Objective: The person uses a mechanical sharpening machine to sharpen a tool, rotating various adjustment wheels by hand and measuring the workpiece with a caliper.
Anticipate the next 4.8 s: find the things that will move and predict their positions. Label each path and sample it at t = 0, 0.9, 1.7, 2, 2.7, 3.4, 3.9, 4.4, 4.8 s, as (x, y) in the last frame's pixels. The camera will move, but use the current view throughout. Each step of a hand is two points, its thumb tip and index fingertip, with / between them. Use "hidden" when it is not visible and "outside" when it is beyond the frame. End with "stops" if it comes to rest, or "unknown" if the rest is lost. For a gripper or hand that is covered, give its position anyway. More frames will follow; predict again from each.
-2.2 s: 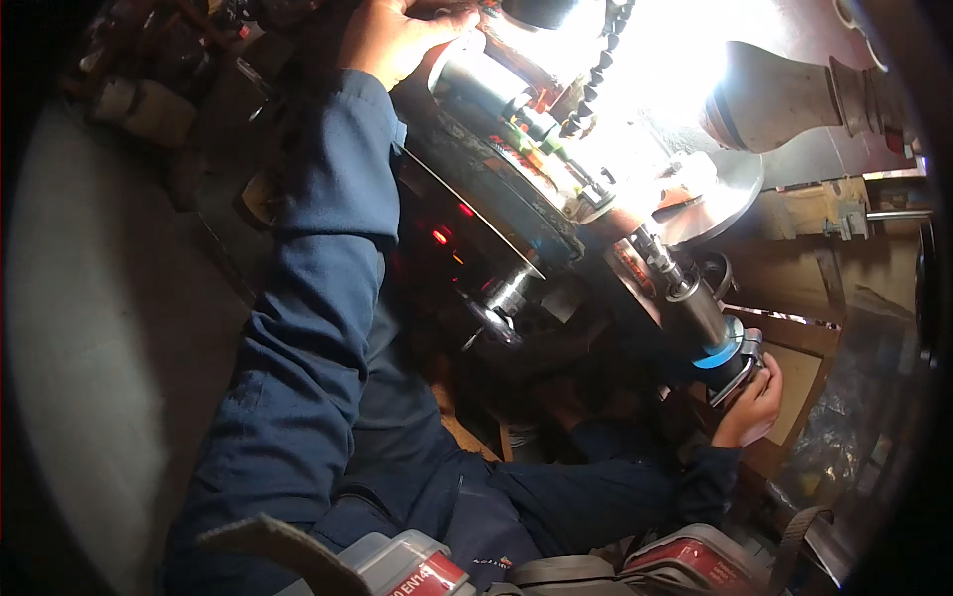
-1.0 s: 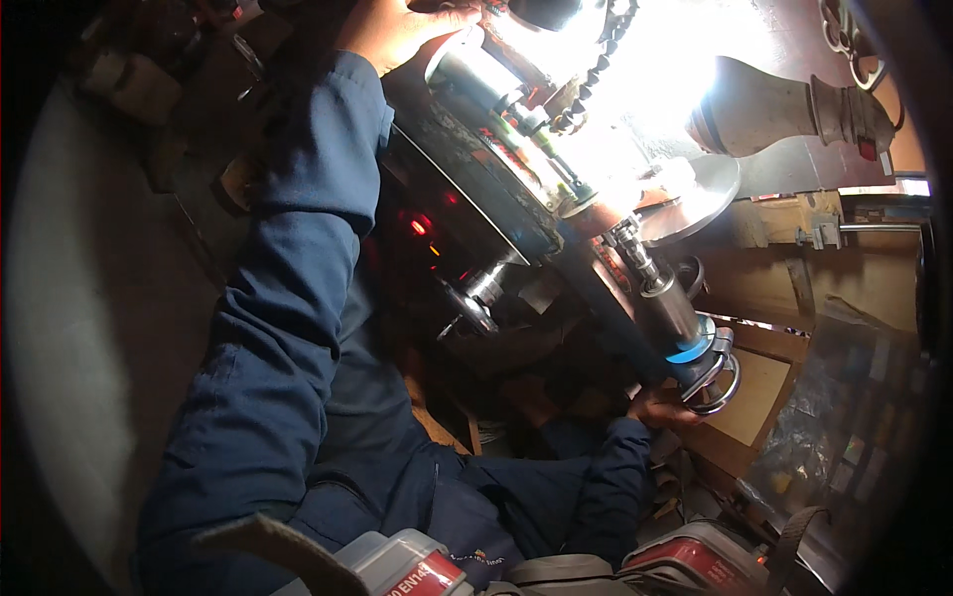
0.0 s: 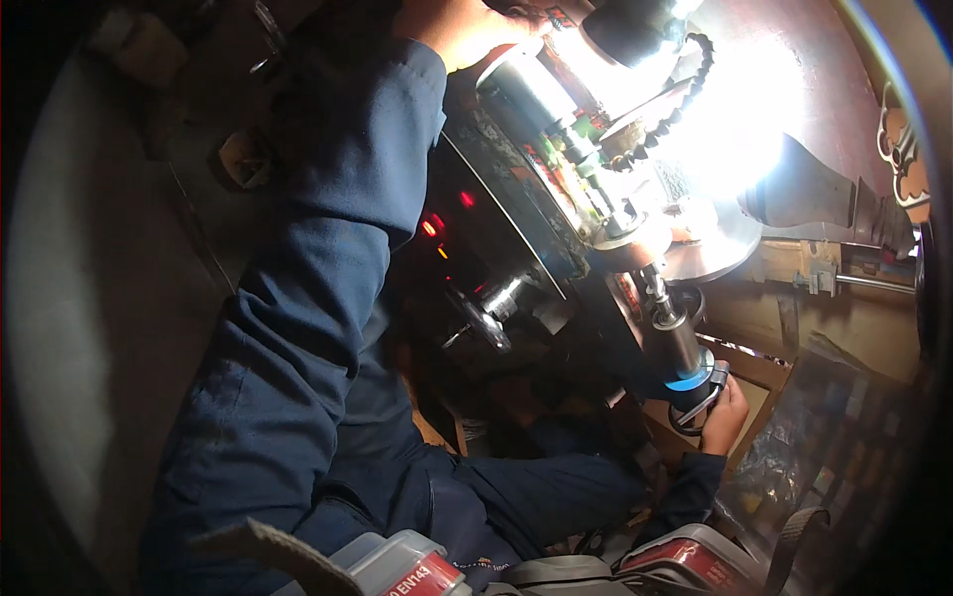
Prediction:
left hand: (538, 19)/outside (516, 22)/(505, 1) (534, 20)/outside (543, 20)/outside (551, 22)/(534, 10) (524, 17)/(512, 6) (519, 12)/(506, 3) (524, 14)/(511, 3) (526, 11)/(514, 2)
right hand: (724, 383)/(719, 371) (706, 376)/(698, 382) (727, 379)/(720, 372) (725, 414)/(731, 400) (677, 397)/(700, 428) (682, 415)/(706, 428) (718, 412)/(732, 402) (720, 381)/(721, 373) (703, 424)/(720, 423)

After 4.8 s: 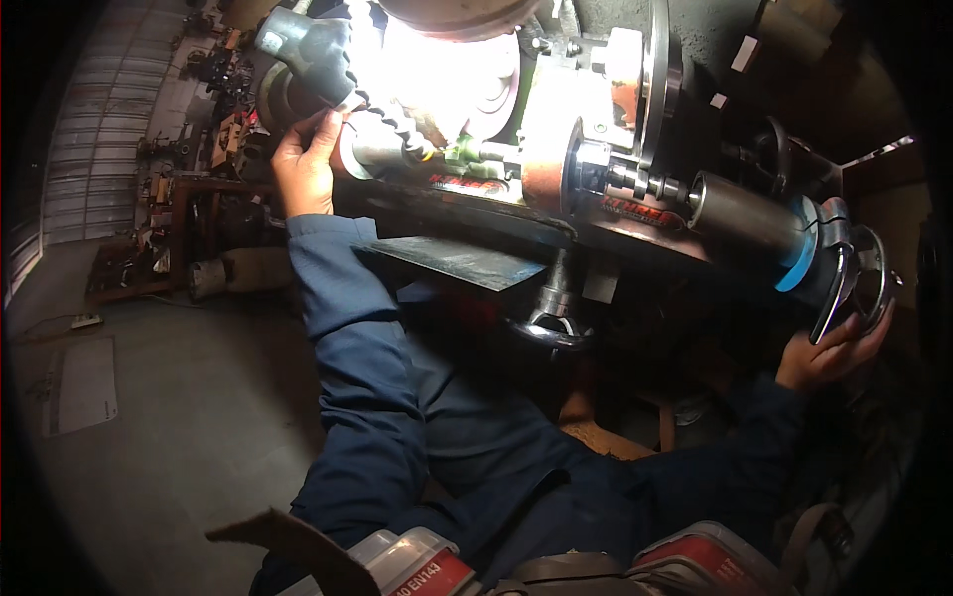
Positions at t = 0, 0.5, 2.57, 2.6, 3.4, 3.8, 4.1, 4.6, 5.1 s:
left hand: (331, 115)/(329, 113) (330, 119)/(328, 115) (327, 120)/(326, 115) (327, 120)/(326, 115) (334, 123)/(328, 115) (322, 117)/(318, 122) stops
right hand: (867, 306)/(891, 288) (882, 252)/(884, 222) (874, 219)/(871, 206) (874, 216)/(871, 205) (883, 249)/(884, 220) (880, 205)/(869, 196) (885, 218)/(877, 207) (886, 262)/(889, 233) (893, 214)/(885, 202)

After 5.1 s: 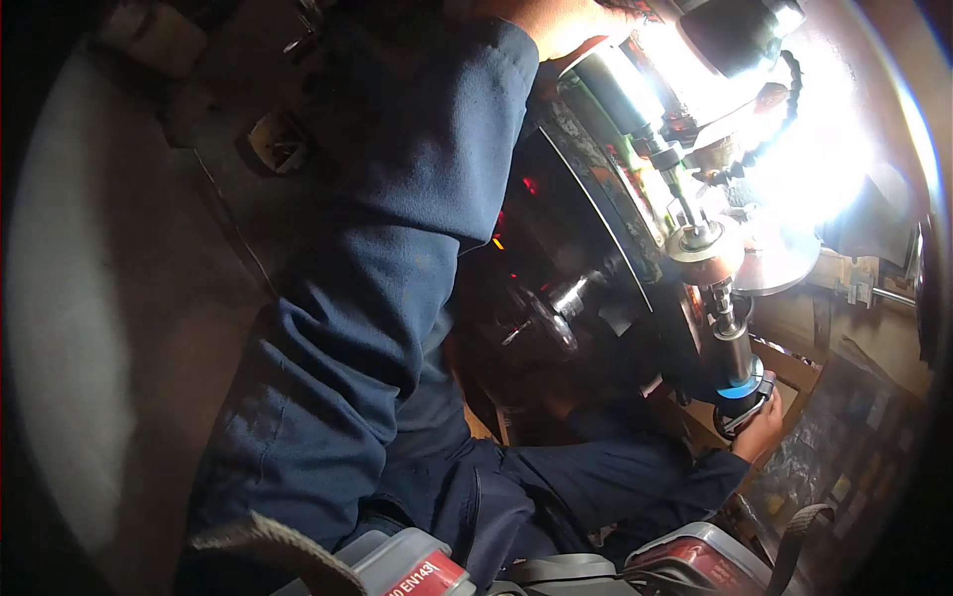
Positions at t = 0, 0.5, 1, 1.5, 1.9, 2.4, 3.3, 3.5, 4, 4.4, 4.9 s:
chrome handwheel on blue-collared spindle: (744, 419) (743, 417) (744, 419) (746, 416) (748, 411) (750, 411) (738, 398) (744, 405) (742, 404) (742, 390) (749, 406)
left hand: (630, 9)/outside (622, 12)/outside (630, 14)/outside (628, 10)/outside (622, 8)/outside outside outside outside outside outside (571, 347)/(580, 285)
right hand: (774, 394)/(770, 384) (762, 375)/(752, 373) (766, 377)/(755, 373) (770, 412)/(769, 400) (748, 429)/(755, 420) (767, 412)/(769, 399) (769, 369)/(757, 372) (771, 420)/(777, 411) (773, 399)/(771, 390) (772, 361)/(760, 367) (763, 417)/(774, 403)

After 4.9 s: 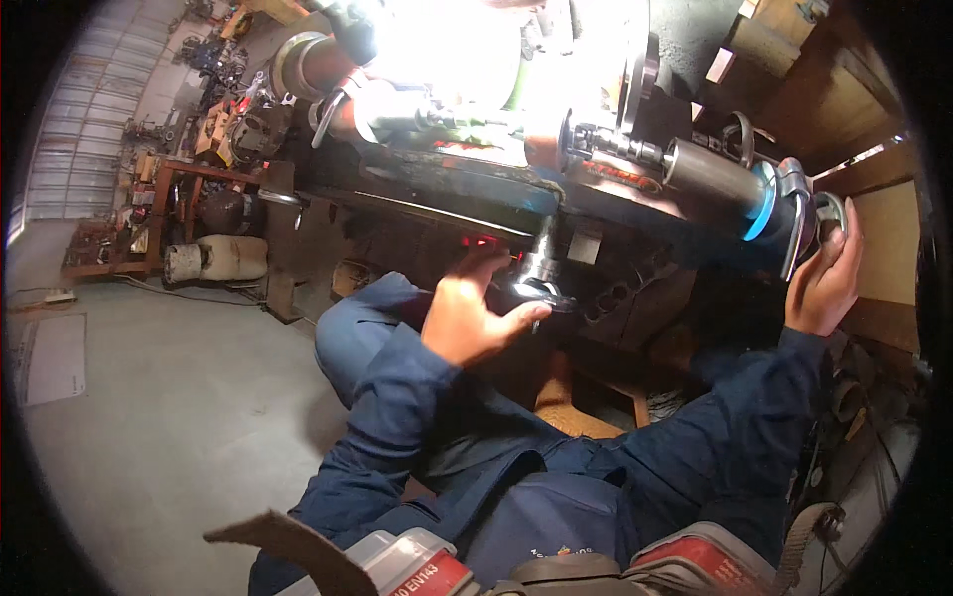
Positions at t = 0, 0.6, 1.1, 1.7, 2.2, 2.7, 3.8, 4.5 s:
left hand: (538, 302)/(509, 248) (558, 313)/(551, 262) (576, 313)/(564, 269) (564, 312)/(548, 257) (550, 310)/(535, 260) (523, 301)/(532, 249) (515, 293)/(526, 254) (505, 295)/(524, 252)
right hand: (849, 232)/(854, 203) (837, 190)/(834, 184) (817, 174)/(826, 190) (807, 160)/(815, 188) (811, 172)/(817, 197) (810, 175)/(813, 196) (822, 180)/(821, 194) (828, 181)/(822, 193)

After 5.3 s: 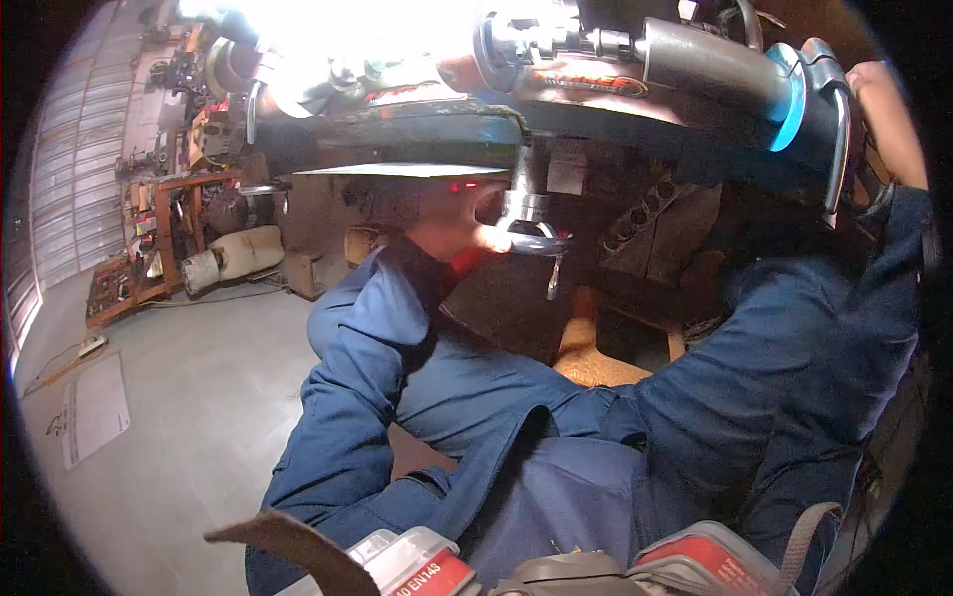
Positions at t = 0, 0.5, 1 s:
left hand: (507, 242)/(518, 189) (497, 239)/(508, 187) (485, 248)/(489, 191)

